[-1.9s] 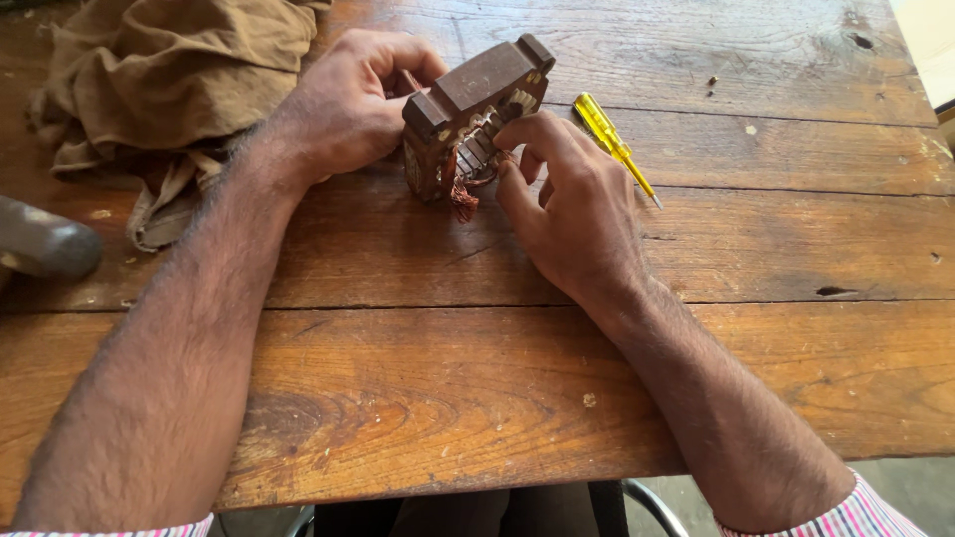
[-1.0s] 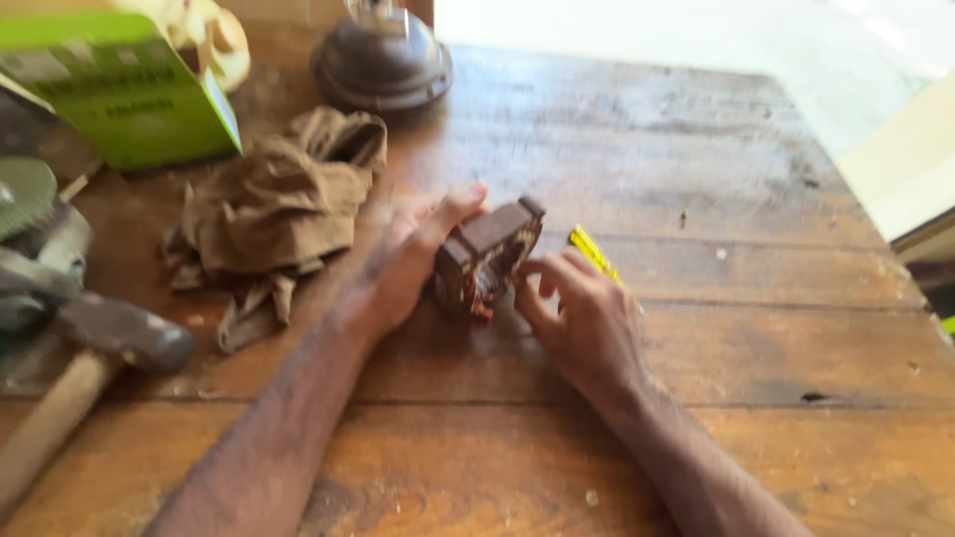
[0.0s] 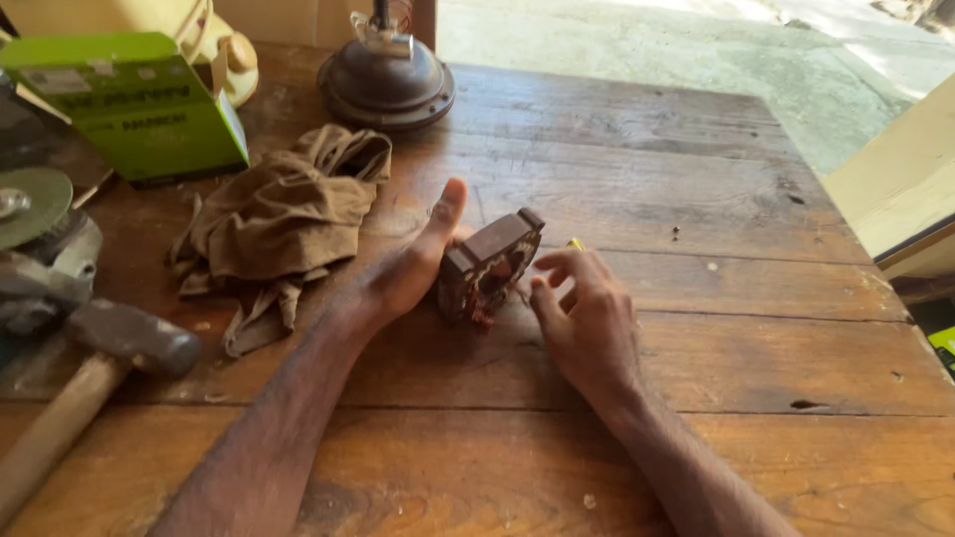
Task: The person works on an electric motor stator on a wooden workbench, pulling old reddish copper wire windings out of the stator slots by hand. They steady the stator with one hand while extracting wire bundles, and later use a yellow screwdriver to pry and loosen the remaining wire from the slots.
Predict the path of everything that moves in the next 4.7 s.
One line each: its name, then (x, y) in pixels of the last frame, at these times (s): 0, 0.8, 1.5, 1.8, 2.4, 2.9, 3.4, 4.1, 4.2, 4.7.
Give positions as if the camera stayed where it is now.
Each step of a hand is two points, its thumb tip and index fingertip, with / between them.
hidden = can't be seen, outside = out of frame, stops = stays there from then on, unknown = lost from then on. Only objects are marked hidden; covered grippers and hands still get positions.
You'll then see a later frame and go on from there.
yellow screwdriver: (577, 246) (577, 246) (609, 242) (550, 268) (536, 264) (556, 259) (515, 278) (592, 267) (589, 275) (553, 295)
left hand: (448, 187)/(489, 270) (457, 187)/(500, 256) (509, 251)/(514, 215) (509, 244)/(515, 229) (513, 242)/(518, 229) (512, 240)/(524, 232) (504, 238)/(520, 233) (474, 250)/(485, 228) (472, 264)/(481, 234) (449, 248)/(471, 241)
right hand: (532, 284)/(540, 270) (517, 286)/(527, 282) (629, 228)/(646, 198) (607, 251)/(618, 242) (584, 257)/(592, 242) (594, 242)/(583, 239) (546, 267)/(518, 277) (576, 262)/(566, 264) (559, 272)/(555, 266) (530, 299)/(529, 285)

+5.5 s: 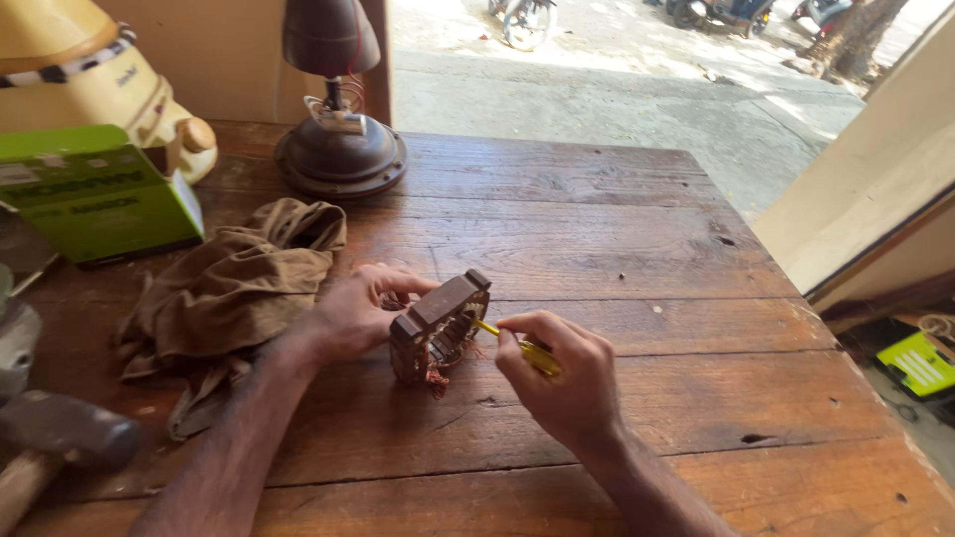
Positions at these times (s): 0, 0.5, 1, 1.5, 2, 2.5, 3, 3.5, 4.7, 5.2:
yellow screwdriver: (518, 346) (512, 353) (515, 353) (517, 342) (531, 340) (515, 338) (516, 338) (534, 333) (540, 329) (528, 332)
left hand: (434, 328)/(449, 301) (433, 323)/(442, 312) (415, 312)/(418, 311) (428, 319)/(445, 307) (435, 339)/(444, 317) (434, 343)/(446, 316) (438, 344)/(447, 316) (437, 347)/(449, 314) (433, 345)/(448, 316) (420, 344)/(446, 325)
right hand: (504, 336)/(503, 324) (492, 344)/(495, 332) (502, 339)/(501, 334) (509, 329)/(504, 332) (529, 324)/(521, 327) (511, 326)/(504, 327) (519, 318)/(511, 323) (542, 315)/(530, 324) (542, 311)/(534, 320) (538, 310)/(525, 325)

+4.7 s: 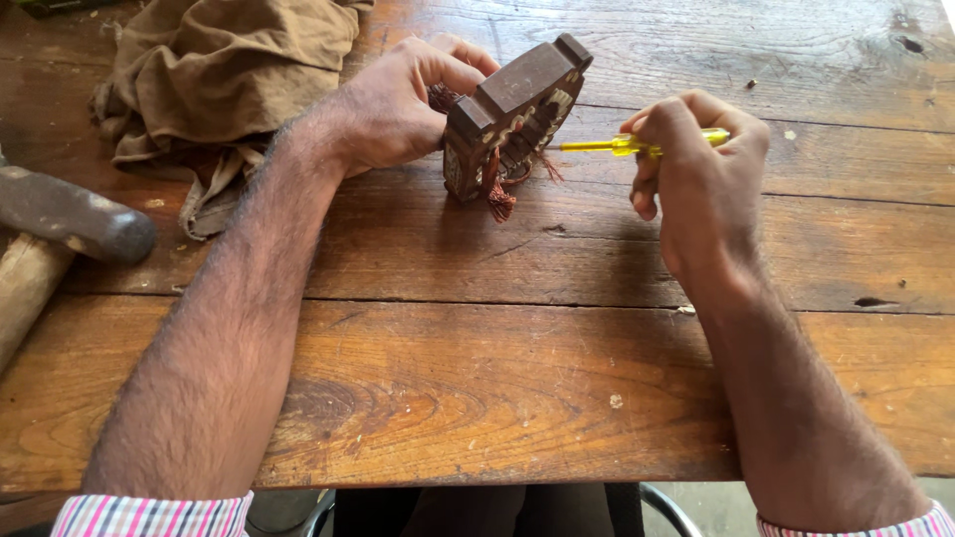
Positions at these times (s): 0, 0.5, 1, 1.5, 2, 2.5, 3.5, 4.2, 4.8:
yellow screwdriver: (640, 143) (625, 146) (623, 149) (625, 141) (642, 127) (635, 136) (646, 127) (633, 135) (604, 136)
right hand: (651, 116)/(634, 131) (645, 114)/(621, 136) (634, 121)/(610, 137) (622, 117)/(605, 131) (619, 114)/(617, 118) (623, 117)/(622, 126) (628, 112)/(631, 127) (620, 115)/(621, 130) (589, 121)/(587, 129)

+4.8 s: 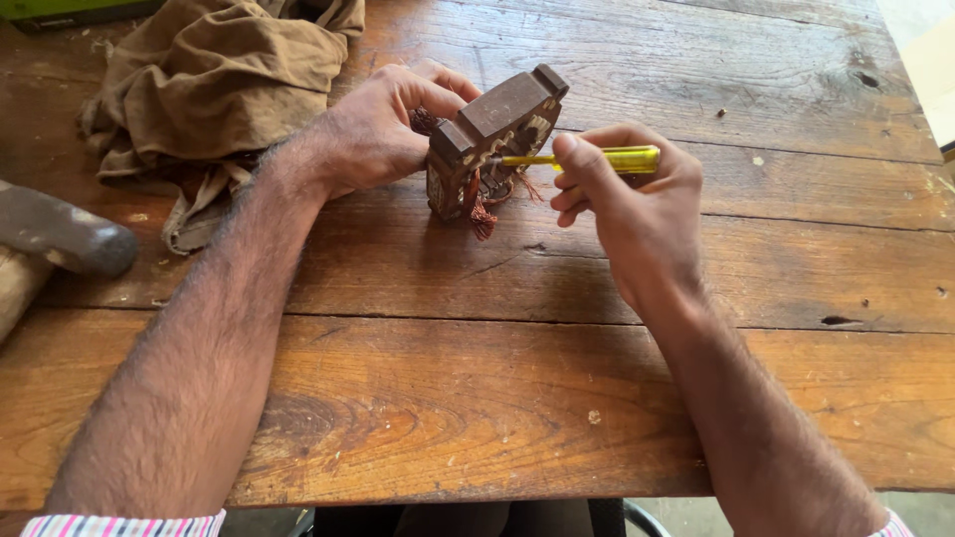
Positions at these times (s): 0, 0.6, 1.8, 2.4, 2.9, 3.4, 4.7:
yellow screwdriver: (580, 160) (601, 165) (605, 164) (619, 157) (610, 163) (682, 137) (569, 187)
left hand: (469, 171)/(493, 138) (477, 140)/(479, 123) (477, 111)/(484, 102) (466, 41)/(502, 36) (511, 78)/(529, 60) (502, 48)/(511, 63) (482, 105)/(475, 96)
right hand: (566, 146)/(565, 152) (579, 146)/(583, 153) (589, 136)/(591, 157) (617, 128)/(618, 150) (606, 133)/(609, 155) (644, 116)/(626, 152) (525, 180)/(542, 171)

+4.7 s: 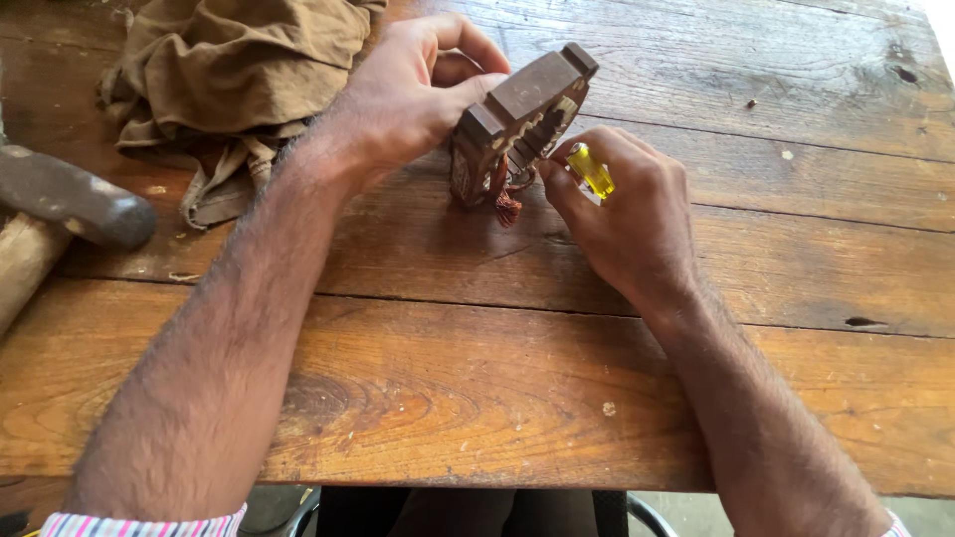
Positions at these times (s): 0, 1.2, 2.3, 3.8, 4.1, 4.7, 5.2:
yellow screwdriver: (592, 175) (615, 164) (559, 184) (564, 186) (573, 186) (571, 182) (576, 176)
left hand: (508, 86)/(501, 77) outside (538, 56)/(555, 47) (530, 50)/(550, 68) stops
right hand: (547, 166)/(566, 157) (565, 165)/(570, 158) (537, 191)/(563, 155) (540, 187)/(560, 165) (545, 187)/(561, 157) (545, 177)/(558, 155) (545, 170)/(561, 151)

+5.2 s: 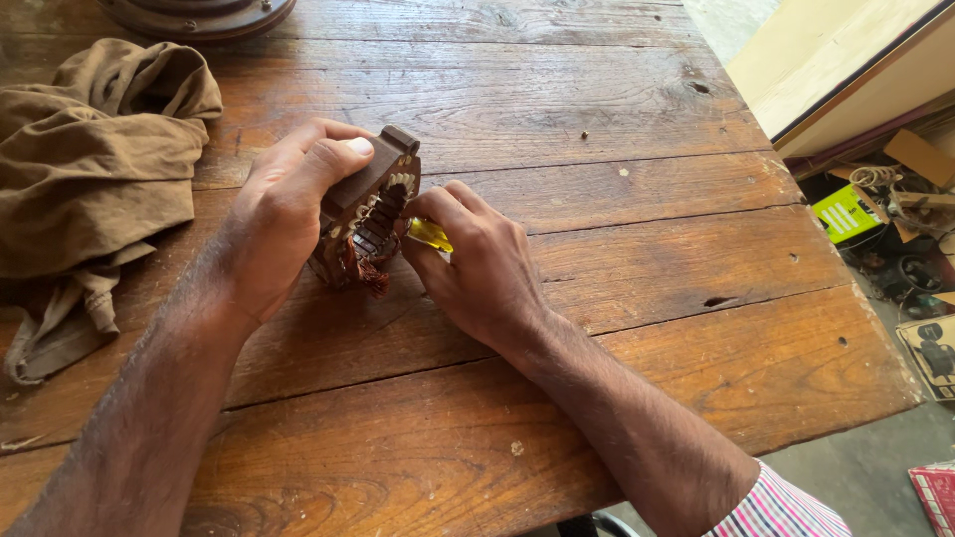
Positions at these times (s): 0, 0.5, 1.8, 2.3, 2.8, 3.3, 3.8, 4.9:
left hand: (349, 141)/(381, 149) (350, 135)/(385, 151) (352, 211)/(366, 196) (354, 207)/(368, 197) (359, 201)/(374, 196) (356, 195)/(373, 197) (356, 228)/(381, 213) (359, 220)/(383, 201)
right hand: (404, 237)/(414, 217) (403, 253)/(406, 219) (415, 243)/(418, 219) (408, 256)/(410, 225) (405, 255)/(402, 221) (395, 241)/(409, 217) (384, 241)/(389, 211) (393, 232)/(392, 207)

